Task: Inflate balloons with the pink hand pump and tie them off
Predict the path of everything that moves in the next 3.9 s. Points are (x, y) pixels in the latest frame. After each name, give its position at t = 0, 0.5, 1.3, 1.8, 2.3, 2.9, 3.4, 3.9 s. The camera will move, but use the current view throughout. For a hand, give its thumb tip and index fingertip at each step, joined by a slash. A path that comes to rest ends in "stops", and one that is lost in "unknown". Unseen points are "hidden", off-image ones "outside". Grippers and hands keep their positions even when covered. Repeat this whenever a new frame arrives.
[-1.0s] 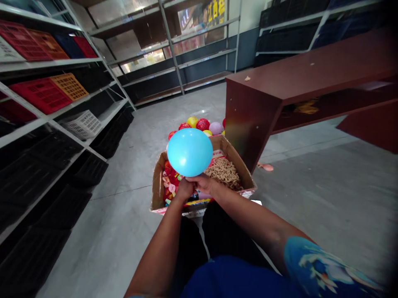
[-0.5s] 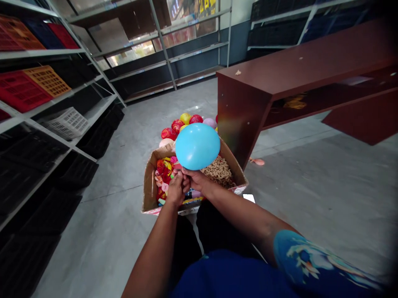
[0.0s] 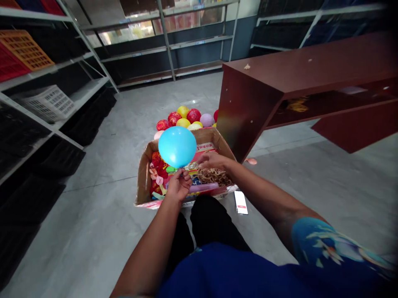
light blue balloon: (177, 147) (174, 150) (170, 149) (174, 154) (202, 163) (180, 139) (178, 157) (173, 149)
tan rubber band: hidden hidden (187, 165) (184, 167) (167, 167) (174, 172) (179, 176) (177, 172)
left hand: (185, 168)/(183, 172) (179, 168)/(179, 171) (181, 170)/(184, 169) (186, 171)/(186, 176) (185, 173)/(181, 180) (182, 170)/(176, 175) (175, 172)/(175, 177) (177, 172)/(176, 177)
right hand: (200, 169)/(199, 167) (215, 173)/(217, 171) (184, 164)/(188, 166) (184, 161)/(189, 163) (167, 166)/(166, 167) unknown

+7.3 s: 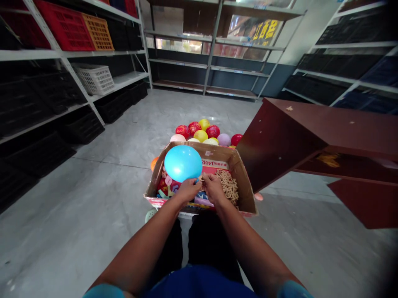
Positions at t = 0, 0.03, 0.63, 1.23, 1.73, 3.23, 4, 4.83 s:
light blue balloon: (183, 163) (185, 161) (198, 134) (219, 140) stops
pink hand pump: (202, 201) (202, 201) (202, 201) (202, 201) (202, 201) (202, 198) (203, 183) (197, 182)
left hand: (201, 182)/(200, 188) (199, 181)/(198, 188) (198, 191)/(201, 193) (197, 185)/(199, 191) (189, 179)/(191, 182) (171, 156)/(172, 154) (174, 161)/(172, 151) (179, 159)/(177, 156)
right hand: (203, 173)/(203, 178) (202, 174)/(201, 179) (212, 151)/(213, 153) (179, 170)/(180, 168) (176, 163)/(178, 166) (205, 205)/(199, 197) (205, 190)/(201, 178) (199, 188)/(196, 179)

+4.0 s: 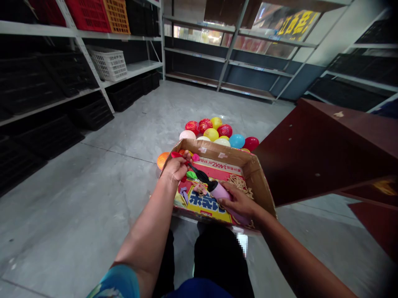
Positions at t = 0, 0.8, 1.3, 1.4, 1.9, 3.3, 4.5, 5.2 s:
plain red balloon: (177, 156) (181, 157) (183, 154) (183, 154) (162, 147) (172, 140) (162, 136) (172, 135)
pink hand pump: (221, 194) (214, 192) (212, 189) (212, 189) (219, 193) (207, 185) (215, 189) (211, 186)
left hand: (187, 162)/(185, 150) (193, 160)/(191, 156) (192, 153)/(191, 161) (188, 150)/(188, 161) (178, 146)/(182, 150) (191, 155)/(186, 157) (183, 149)/(179, 153) (191, 152)/(187, 156)
right hand: (220, 200)/(215, 185) (213, 198)/(210, 185) (211, 198)/(209, 182) (212, 201)/(210, 181) (226, 211)/(222, 199) (211, 204)/(209, 189) (222, 211)/(217, 194) (215, 208)/(209, 192)

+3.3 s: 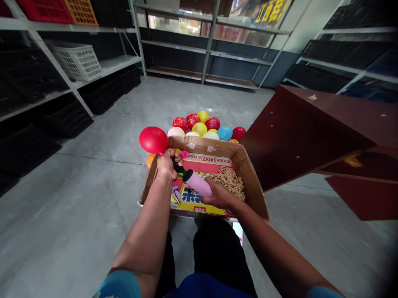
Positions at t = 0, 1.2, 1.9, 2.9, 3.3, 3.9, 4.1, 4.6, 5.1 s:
plain red balloon: (154, 140) (140, 137) (153, 135) (151, 138) (126, 138) (137, 138) (117, 137) (143, 136) (118, 139)
pink hand pump: (196, 182) (202, 184) (198, 182) (199, 185) (209, 193) (199, 185) (211, 191) (197, 184) (212, 191)
left hand: (177, 154)/(171, 156) (167, 149)/(162, 153) (176, 150)/(172, 155) (177, 153)/(172, 156) (162, 151)/(156, 153) (170, 153)/(164, 155) (160, 151)/(155, 154) (174, 153)/(169, 155) (162, 152)/(156, 154)
right hand: (202, 200)/(200, 185) (214, 205)/(207, 189) (206, 204)/(200, 188) (207, 203)/(201, 190) (218, 211)/(209, 195) (208, 205)/(202, 191) (221, 210)/(211, 194) (205, 203)/(198, 188) (222, 209)/(212, 195)

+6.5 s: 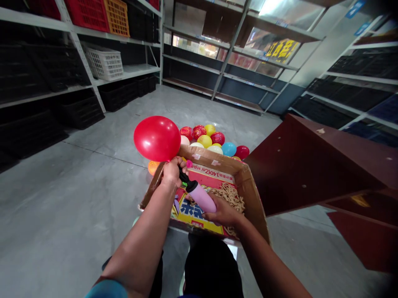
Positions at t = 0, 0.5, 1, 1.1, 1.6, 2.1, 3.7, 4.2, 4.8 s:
plain red balloon: (157, 138) (146, 136) (143, 138) (138, 139) (155, 139) (143, 135) (132, 136) (147, 134) (158, 135)
pink hand pump: (200, 195) (210, 205) (213, 206) (214, 207) (202, 196) hidden (213, 206) (204, 200) (199, 196)
left hand: (183, 161)/(177, 162) (179, 159)/(173, 161) (178, 160)/(173, 161) (176, 159)/(172, 160) (185, 162)/(181, 164) (176, 158)/(172, 161) (174, 157)/(170, 160) (178, 159)/(174, 162) (183, 163)/(180, 165)
right hand: (204, 217)/(198, 198) (214, 226)/(207, 206) unknown

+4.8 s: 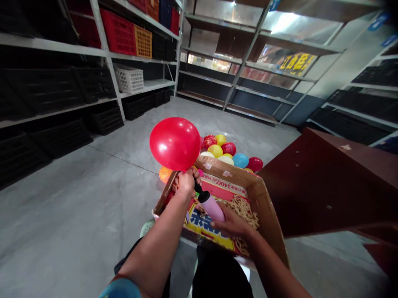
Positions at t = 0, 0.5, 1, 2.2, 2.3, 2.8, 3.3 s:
plain red balloon: (175, 144) (177, 141) (216, 155) (250, 167) (252, 171) (240, 158) (218, 154)
pink hand pump: (211, 206) (223, 223) (218, 230) stops
left hand: (196, 172)/(194, 174) (196, 172)/(194, 174) (208, 182)/(209, 183) (225, 183)/(219, 193) (225, 182)/(219, 192) (220, 179)/(217, 183) (211, 171)/(212, 174)
right hand: (212, 226)/(207, 203) (204, 207)/(203, 207) (209, 194)/(206, 185) (218, 180)/(212, 177) (218, 180)/(212, 177) (227, 195)/(224, 192) (239, 213)/(237, 214)

